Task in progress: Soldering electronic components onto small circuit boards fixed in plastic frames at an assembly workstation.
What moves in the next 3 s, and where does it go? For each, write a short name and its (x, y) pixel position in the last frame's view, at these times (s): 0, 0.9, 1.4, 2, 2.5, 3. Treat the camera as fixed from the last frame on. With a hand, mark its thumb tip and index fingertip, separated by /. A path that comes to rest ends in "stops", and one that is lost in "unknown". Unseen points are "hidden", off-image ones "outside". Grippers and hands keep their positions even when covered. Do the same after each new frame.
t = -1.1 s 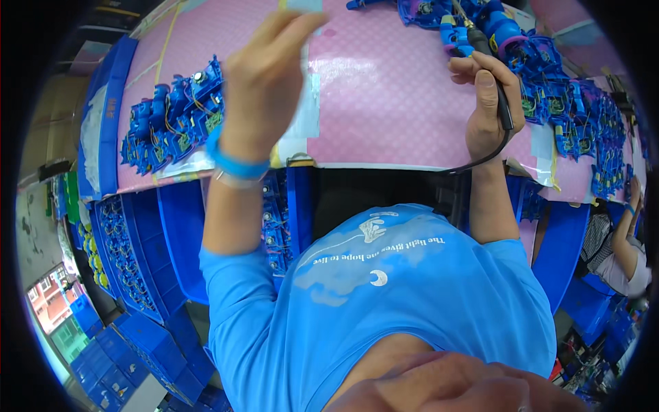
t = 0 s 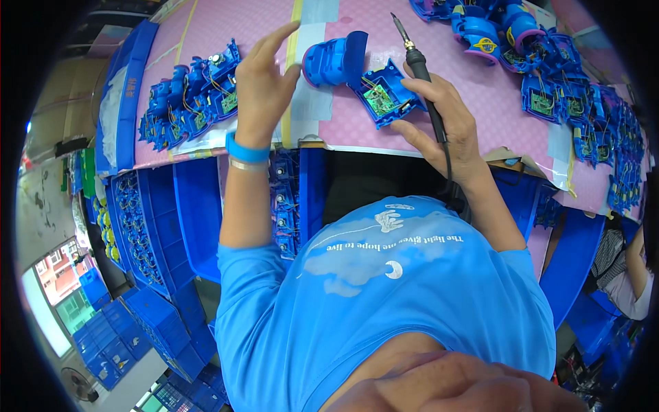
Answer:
black soldering iron: (422, 77) (439, 62) (439, 91) (400, 101) (391, 103) (387, 103)
blue plastic toy shell with speaker: (335, 60) (351, 60) (339, 75) stops
blue plastic frame with green circuit board: (386, 96) (389, 120) (382, 119) (365, 125) stops
left hand: (300, 64)/(301, 30) (323, 50)/(318, 33) (317, 78)/(309, 77) (315, 93)/(310, 71) (318, 89)/(304, 66) (320, 89)/(306, 66)
right hand: (404, 119)/(409, 81) (418, 109)/(421, 64) (412, 123)/(420, 90) (413, 132)/(397, 111) (411, 126)/(398, 105) (404, 121)/(393, 104)

